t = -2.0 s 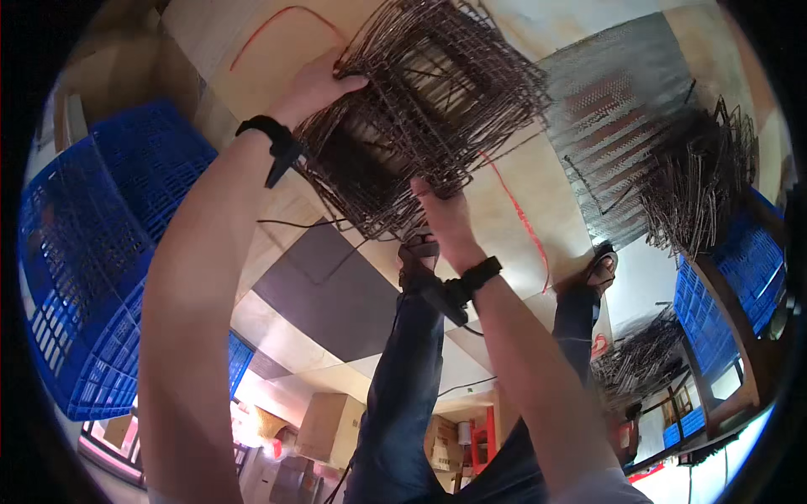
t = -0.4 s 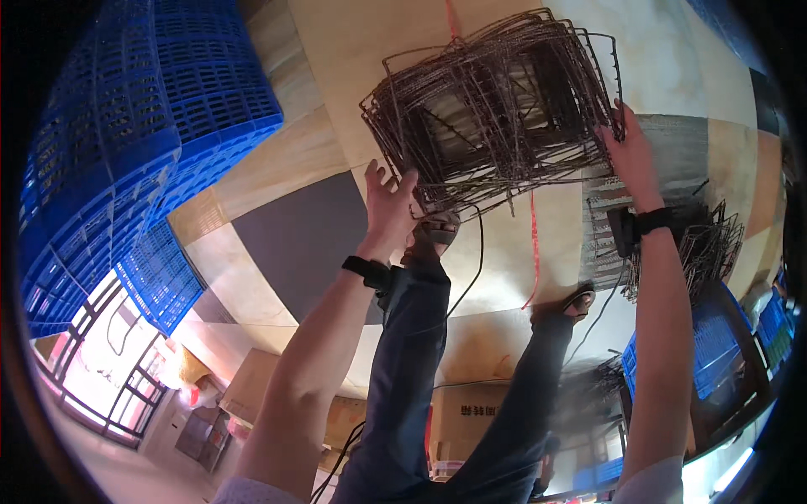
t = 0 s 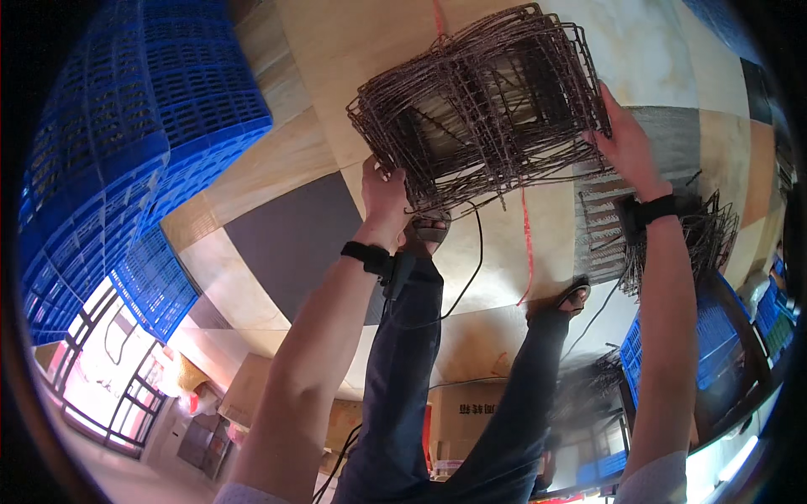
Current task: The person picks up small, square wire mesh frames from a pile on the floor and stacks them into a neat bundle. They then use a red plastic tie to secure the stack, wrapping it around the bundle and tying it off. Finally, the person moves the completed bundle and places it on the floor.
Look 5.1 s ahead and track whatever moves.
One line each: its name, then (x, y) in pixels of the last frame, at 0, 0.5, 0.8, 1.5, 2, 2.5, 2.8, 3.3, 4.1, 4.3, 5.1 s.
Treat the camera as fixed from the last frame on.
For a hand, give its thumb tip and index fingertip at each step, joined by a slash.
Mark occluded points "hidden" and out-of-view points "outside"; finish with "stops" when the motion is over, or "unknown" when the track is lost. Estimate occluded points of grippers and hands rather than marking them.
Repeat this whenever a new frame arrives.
stack of brown wire frames: (479, 108) (477, 107) (469, 108) (471, 109) (472, 94) stops
left hand: (402, 166)/(384, 155) (396, 169)/(389, 165) (408, 168)/(392, 164) (428, 198)/(397, 179) (471, 211)/(454, 151) (456, 179)/(458, 157) (441, 183)/(439, 134) (430, 155)/(410, 107) (704, 232)/(698, 191) (682, 238)/(673, 201) (663, 271)/(676, 240)
right hand: (592, 131)/(602, 80) (605, 121)/(606, 90) (576, 107)/(586, 64) (587, 105)/(603, 79) (542, 167)/(535, 129) (540, 150)/(533, 137) (526, 153)/(519, 130) (669, 270)/(674, 268) (663, 294)/(670, 287) (652, 298)/(667, 281) (681, 254)/(672, 256)

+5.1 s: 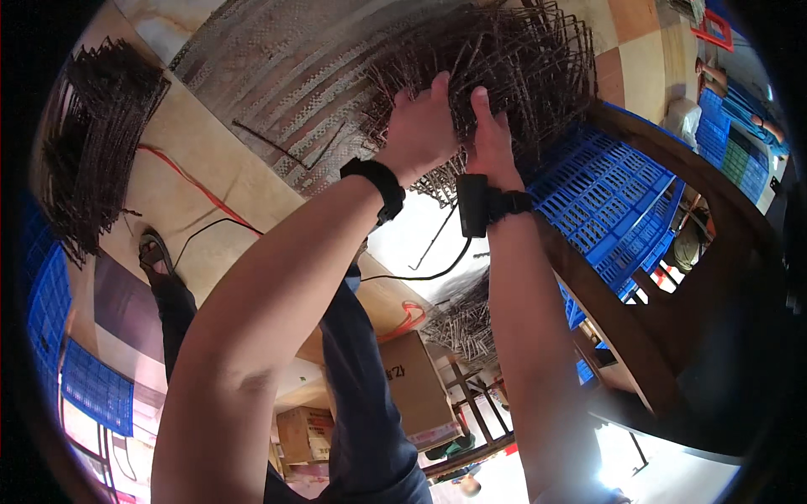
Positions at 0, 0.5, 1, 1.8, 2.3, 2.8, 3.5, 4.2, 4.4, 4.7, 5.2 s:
thick bunch of brown wire frames: (492, 101) (509, 99) (544, 143) (564, 191) (584, 253) (521, 316) (463, 356) (409, 371) (297, 309) (250, 184) (233, 178)
left hand: (448, 134)/(442, 75) (481, 184)/(483, 140) (469, 127)/(454, 85) (546, 248)/(555, 226) (534, 299)/(550, 275) (457, 380)/(497, 357) (389, 404)/(434, 374) (314, 438)/(332, 440) (268, 410)/(273, 401) (241, 255)/(227, 212) (242, 231)/(233, 190)
right hand: (477, 91)/(485, 105) (483, 111)/(492, 124) (543, 150)/(541, 150) (587, 238)/(577, 223) (588, 317)/(575, 290) (516, 409)/(511, 365) (443, 425)/(423, 388) (343, 466)/(373, 425) (299, 436)/(312, 393) (240, 274)/(261, 240) (231, 263)/(253, 221)

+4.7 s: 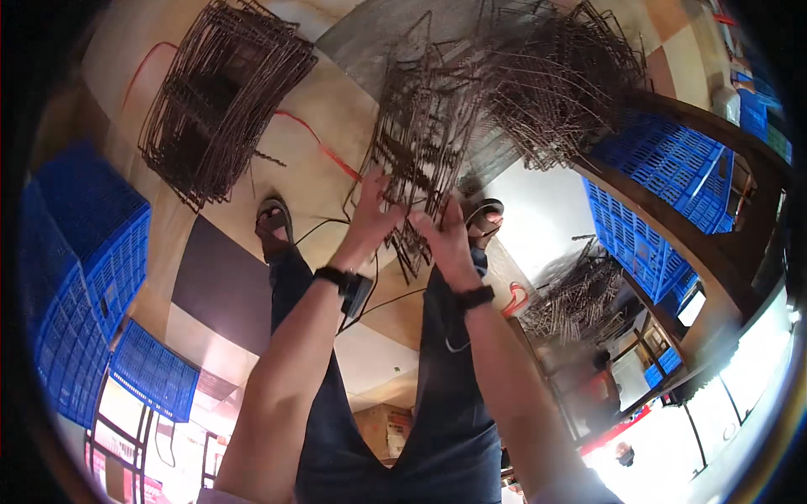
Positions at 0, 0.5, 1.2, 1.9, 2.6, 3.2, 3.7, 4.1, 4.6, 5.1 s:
thick bunch of brown wire frames: (422, 139) (396, 138) (408, 146) (419, 141) (409, 153) (414, 152) (415, 143) (403, 143) (376, 143) (381, 149)
left hand: (403, 204)/(389, 166) (402, 185)/(384, 155) (388, 194)/(372, 164) (392, 205)/(389, 168) (343, 214)/(348, 167) (369, 228)/(369, 176) (402, 172)/(379, 155) (350, 130)/(357, 144) (371, 137)/(366, 140) (355, 165)/(350, 163)
right hand: (414, 212)/(429, 188) (399, 205)/(414, 176) (419, 222)/(451, 168) (417, 169)/(449, 153) (445, 174)/(455, 167) (456, 171)/(466, 165) (442, 170)/(452, 161) (448, 177)/(458, 161) (415, 203)/(423, 177) (432, 185)/(440, 169)

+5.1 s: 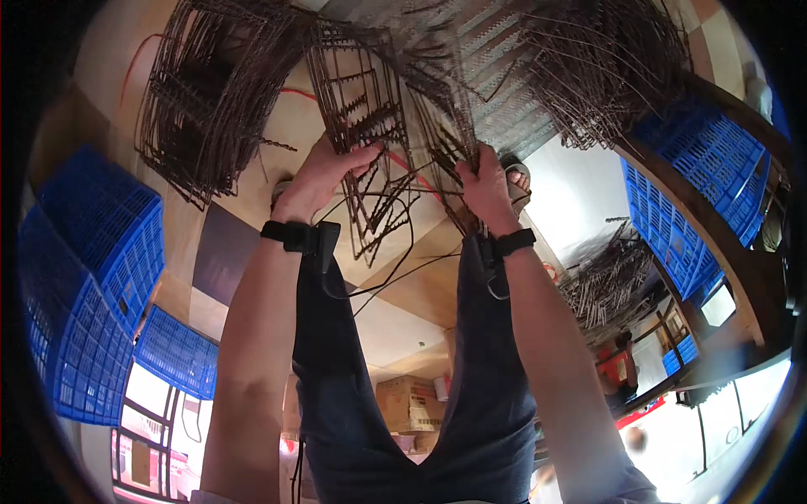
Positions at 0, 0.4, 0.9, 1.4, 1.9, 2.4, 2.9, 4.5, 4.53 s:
thick bunch of brown wire frames: (403, 126) (417, 129) (418, 131) (439, 115) (454, 115) (527, 157) (502, 160) (211, 84) (214, 85)
left hand: (374, 147)/(368, 144) (349, 142)/(348, 148) (337, 163)/(333, 174) (450, 177)/(419, 139) (452, 176)/(440, 153) (448, 174)/(433, 120) (444, 188)/(445, 171) (177, 109)/(160, 76) (180, 107)/(162, 74)
right hand: (461, 164)/(471, 146) (491, 148)/(500, 141) (499, 136)/(507, 131) (445, 140)/(477, 130) (463, 139)/(498, 131) (585, 201)/(582, 161) (559, 174)/(562, 154) (226, 127)/(257, 141) (230, 128)/(260, 140)

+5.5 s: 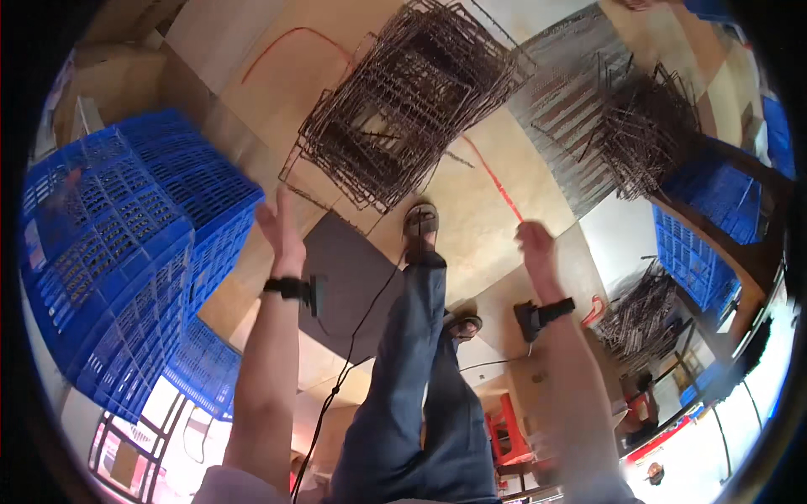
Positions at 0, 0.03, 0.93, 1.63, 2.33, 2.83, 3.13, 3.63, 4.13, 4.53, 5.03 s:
stack of brown wire frames: (393, 123) (393, 123) (403, 105) (404, 97) stops
left hand: (288, 179)/(267, 185) (286, 194)/(270, 204) (369, 163)/(336, 159) (350, 171)/(305, 170) outside/(390, 485) outside outside outside/(431, 500) outside/(425, 491) outside/(419, 491) (391, 500)/(394, 485)
right hand: (517, 224)/(517, 222) (531, 211)/(532, 208) (487, 37)/(500, 45) (574, 260)/(577, 260) (623, 378)/(620, 377) (643, 364)/(642, 363) (640, 358)/(640, 355) (629, 362)/(627, 363) (624, 361)/(620, 362) (617, 363)/(613, 364) (612, 365)/(609, 368)

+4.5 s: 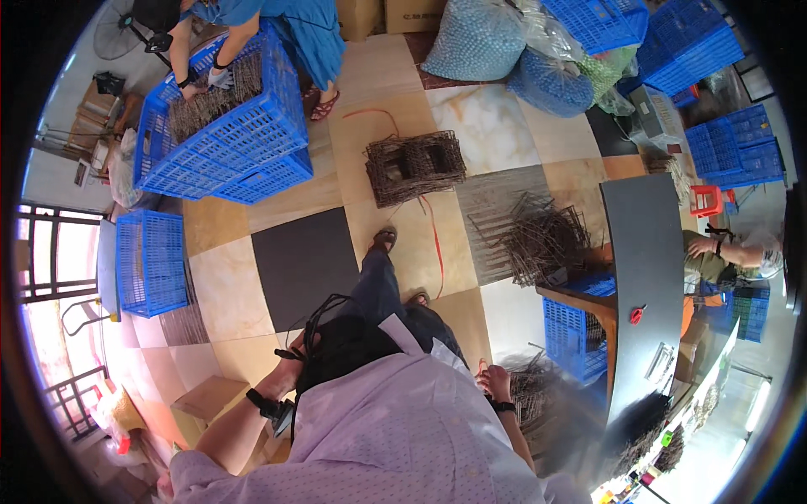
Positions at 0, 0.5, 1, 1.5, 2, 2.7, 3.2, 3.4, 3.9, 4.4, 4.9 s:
left hand: (314, 336)/(324, 331) (295, 339)/(302, 334) (238, 288)/(236, 282) (263, 223)/(263, 209) (444, 201)/(451, 191) (497, 231)/(492, 227) (526, 214)/(519, 221) (530, 221)/(522, 223) (530, 234)/(522, 227) (524, 236)/(521, 229) (535, 244)/(530, 234)
right hand: (489, 366)/(486, 368) (484, 363)/(482, 367) (467, 365)/(461, 368) (472, 347)/(469, 349) (517, 256)/(522, 256) (542, 234)/(550, 237) (562, 247)/(565, 248) (562, 251)/(565, 252) (560, 260)/(564, 263) (552, 282)/(539, 278) (579, 270)/(573, 271)

